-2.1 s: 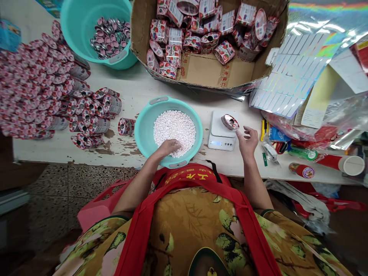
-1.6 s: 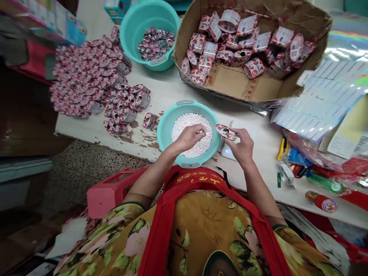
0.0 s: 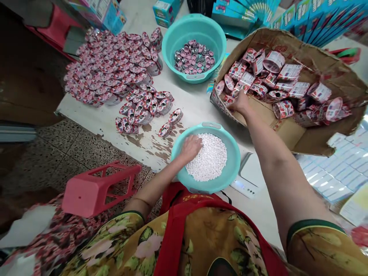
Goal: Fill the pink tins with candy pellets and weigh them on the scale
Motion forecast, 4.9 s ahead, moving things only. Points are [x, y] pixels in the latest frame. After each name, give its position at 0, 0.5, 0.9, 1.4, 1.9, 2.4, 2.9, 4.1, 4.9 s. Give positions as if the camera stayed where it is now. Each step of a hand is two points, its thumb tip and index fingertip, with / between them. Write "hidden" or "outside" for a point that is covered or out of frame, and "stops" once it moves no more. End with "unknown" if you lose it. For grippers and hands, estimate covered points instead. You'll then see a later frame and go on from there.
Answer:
pink oval candy tin: [229, 101] [241, 149] [243, 168] [215, 169] [214, 164] [215, 162] [220, 162] [225, 167] [261, 176]
left hand: [200, 142]/[200, 140] [215, 179]/[209, 169] [212, 160]/[212, 163] [210, 156]/[209, 158] [210, 144]/[208, 152] [216, 143]/[211, 150] [222, 141]/[219, 148] [222, 141]/[221, 149] [277, 111]/[282, 104]
right hand: [229, 96]/[237, 95] [240, 153]/[247, 146] [237, 177]/[245, 165] [212, 176]/[211, 164] [208, 168]/[211, 159] [210, 166]/[212, 158] [211, 164]/[214, 156] [220, 171]/[223, 161] [284, 192]/[290, 189]

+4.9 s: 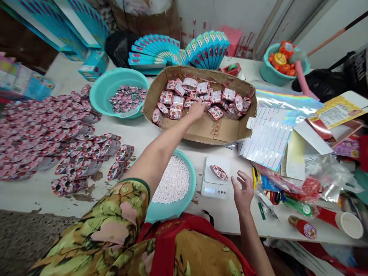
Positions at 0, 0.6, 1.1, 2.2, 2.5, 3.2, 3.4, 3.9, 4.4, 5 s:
pink oval candy tin: [204, 105] [207, 162] [175, 184] [168, 182] [170, 178] [174, 176] [173, 176] [174, 176] [178, 179] [185, 182]
left hand: [206, 112]/[207, 107] [201, 166]/[198, 156] [186, 188]/[185, 187] [153, 167]/[156, 172] [155, 163]/[157, 169] [161, 161]/[163, 166] [160, 161]/[162, 165] [162, 158]/[164, 166] [157, 161]/[161, 165] [185, 185]/[185, 168]
right hand: [233, 176]/[238, 171] [207, 171]/[212, 154] [171, 190]/[175, 180] [163, 189]/[165, 179] [165, 186]/[166, 175] [167, 183]/[170, 173] [167, 183]/[169, 174] [166, 182]/[168, 174] [171, 190]/[175, 175] [178, 190]/[180, 178]

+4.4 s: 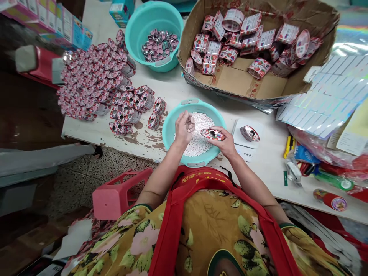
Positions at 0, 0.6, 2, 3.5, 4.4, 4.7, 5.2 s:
pink oval candy tin: [250, 133] [250, 133] [226, 136] [167, 100] stops
pink oval candy tin: [212, 134] [218, 138] [255, 131] stops
pink oval candy tin: [259, 67] [259, 67] [259, 67] [266, 53] [215, 136] [204, 140] [205, 136]
left hand: [195, 114]/[197, 119] [220, 138]/[220, 126] [216, 120]/[219, 126] [193, 126]/[190, 124] [196, 127]/[196, 131] [191, 120]/[192, 127] [191, 114]/[191, 123]
right hand: [207, 141]/[210, 130] [213, 142]/[215, 133] [223, 143]/[228, 138] [247, 58]/[254, 52] [209, 139]/[211, 130] [195, 145]/[198, 138] [196, 142]/[198, 134]

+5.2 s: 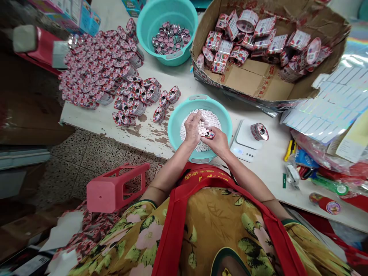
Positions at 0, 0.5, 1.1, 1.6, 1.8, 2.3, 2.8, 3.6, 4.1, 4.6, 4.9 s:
pink oval candy tin: [259, 132] [259, 132] [259, 132] [259, 132] [259, 132] [259, 132] [261, 135] [189, 80] [186, 93] stops
pink oval candy tin: [208, 134] [209, 131] [209, 131] [209, 132] [211, 133] [238, 147] [266, 165] [255, 133] stops
left hand: [201, 109]/[200, 119] [202, 105]/[203, 117] [204, 105]/[203, 117] [211, 111]/[210, 122] [205, 106]/[208, 117] [220, 132]/[218, 134] [260, 130]/[266, 132] [192, 84]/[188, 85] [186, 98]/[184, 97] [189, 95]/[187, 93] [189, 93]/[189, 94]
right hand: [202, 138]/[204, 130] [204, 136]/[206, 128] [202, 135]/[205, 127] [202, 137]/[205, 133] [205, 137]/[207, 129] [233, 152]/[234, 142] [262, 166]/[265, 160] [251, 134]/[257, 129] [272, 151]/[273, 150] [268, 150]/[270, 149] [268, 149]/[270, 149]

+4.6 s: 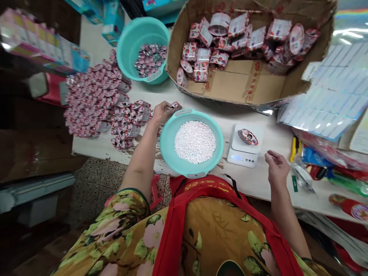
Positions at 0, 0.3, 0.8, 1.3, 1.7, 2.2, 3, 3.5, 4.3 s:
pink oval candy tin: [248, 137] [248, 137] [248, 137] [248, 138] [247, 137] [249, 139] [215, 120] [138, 150] [141, 145]
pink oval candy tin: [296, 39] [296, 39] [296, 39] [296, 39] [296, 39] [296, 39] [293, 41] [257, 83] [210, 139]
left hand: [174, 110]/[171, 109] [171, 110]/[173, 110] [196, 151]/[196, 151] [247, 137]/[247, 136] [244, 138]/[245, 132] [247, 142]/[249, 137] [209, 125]/[208, 128] [141, 150]/[141, 154] [207, 154]/[207, 154]
right hand: [265, 154]/[268, 152] [265, 153]/[268, 151] [265, 156]/[267, 154] [266, 154]/[266, 151] [273, 141]/[275, 138] [271, 141]/[273, 138] [279, 47]/[313, 22] unknown

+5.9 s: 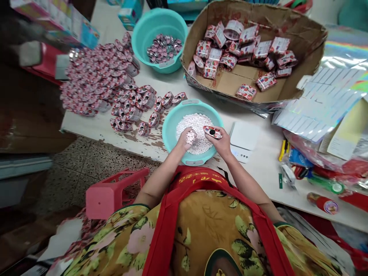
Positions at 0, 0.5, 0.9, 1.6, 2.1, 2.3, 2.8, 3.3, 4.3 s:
pink oval candy tin: [213, 133] [198, 136] [194, 129] [198, 127] [201, 129] [203, 130] [249, 134] stops
pink oval candy tin: [210, 70] [210, 70] [210, 70] [210, 70] [210, 70] [210, 70] [210, 70] [209, 91] [206, 141]
left hand: [192, 125]/[192, 132] [187, 116]/[188, 124] [177, 107]/[180, 115] [189, 99]/[190, 112] [193, 101]/[194, 115] [190, 99]/[193, 114] [213, 75]/[211, 70] unknown
right hand: [206, 135]/[211, 128] [193, 140]/[194, 132] [184, 132]/[191, 127] [188, 130]/[194, 124] [192, 133]/[196, 126] [193, 134]/[198, 126] [244, 133]/[251, 131] [256, 133]/[264, 131] [202, 143]/[207, 136]

